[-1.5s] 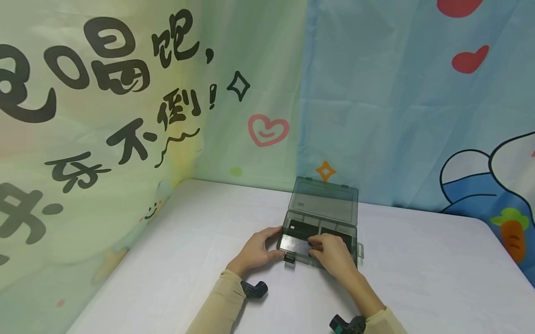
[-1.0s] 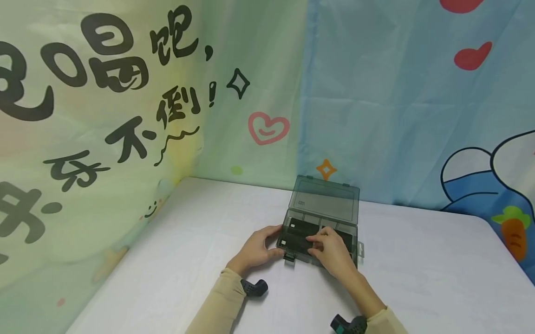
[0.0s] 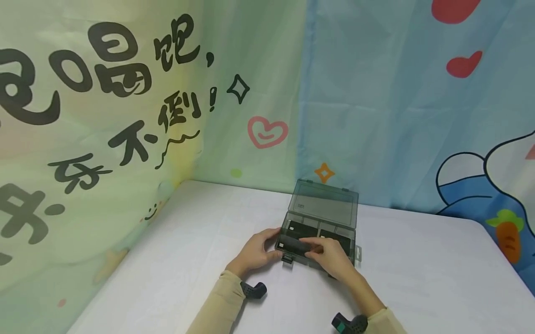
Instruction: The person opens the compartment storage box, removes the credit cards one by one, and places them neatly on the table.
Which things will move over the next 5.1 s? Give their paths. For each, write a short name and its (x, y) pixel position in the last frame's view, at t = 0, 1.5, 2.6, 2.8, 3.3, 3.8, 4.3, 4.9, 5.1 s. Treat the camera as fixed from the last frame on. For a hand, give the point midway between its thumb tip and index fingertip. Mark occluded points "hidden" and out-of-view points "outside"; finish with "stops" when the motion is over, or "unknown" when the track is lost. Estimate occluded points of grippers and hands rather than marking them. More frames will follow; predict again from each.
right hand: (308, 245) (307, 240) (308, 238) (311, 238) (312, 236) (313, 235) (313, 235) (316, 235) (318, 234)

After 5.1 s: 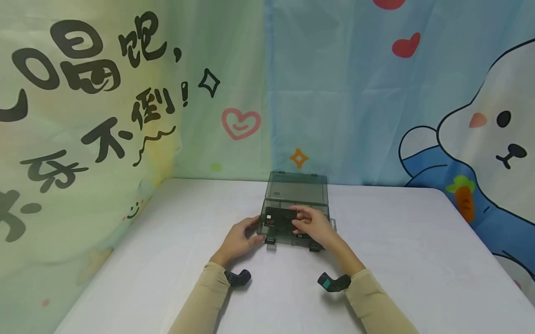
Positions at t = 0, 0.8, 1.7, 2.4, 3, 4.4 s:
black credit card: (281, 218) (290, 216) (304, 216) (329, 211) (351, 211) (359, 216)
right hand: (297, 213) (305, 212) (318, 213) (344, 207) (367, 209) (377, 212)

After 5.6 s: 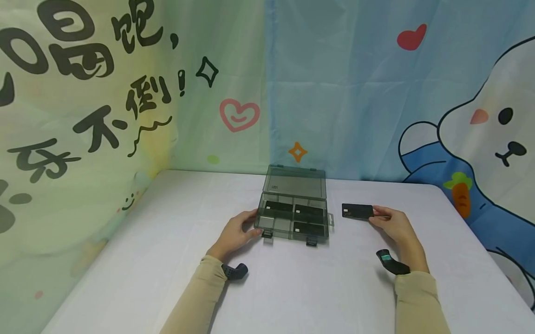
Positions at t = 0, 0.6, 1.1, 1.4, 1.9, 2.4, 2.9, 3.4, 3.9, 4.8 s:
right hand: (375, 210) (376, 212) (376, 212) (375, 212) (372, 205) (357, 200) (342, 198) (324, 198) (306, 201) (298, 204)

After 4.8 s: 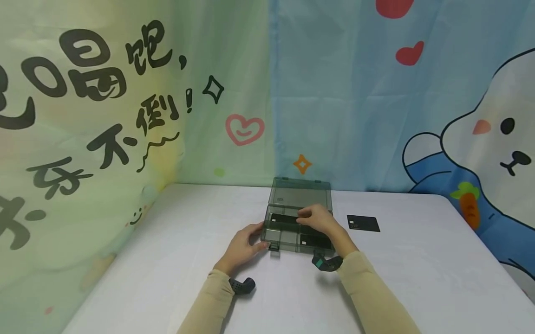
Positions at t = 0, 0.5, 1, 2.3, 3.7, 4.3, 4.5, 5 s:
black credit card: (285, 220) (282, 221) (281, 221) (281, 220) (291, 208) (292, 210) (292, 211) (301, 213)
right hand: (303, 215) (302, 215) (301, 215) (298, 215) (308, 205) (309, 205) (310, 206) (320, 207)

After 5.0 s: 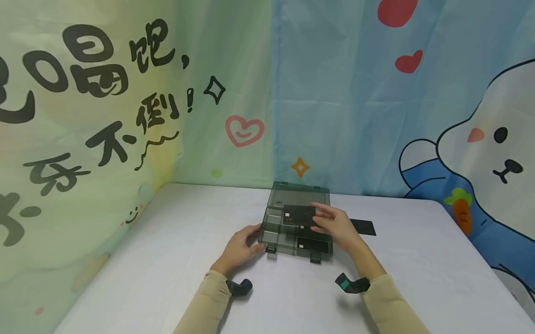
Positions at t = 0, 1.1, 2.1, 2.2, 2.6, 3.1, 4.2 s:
black credit card: (299, 215) (328, 216) (361, 212) (363, 212) (375, 214) (385, 220) (393, 228)
right hand: (318, 209) (347, 210) (380, 209) (383, 209) (394, 211) (405, 216) (413, 226)

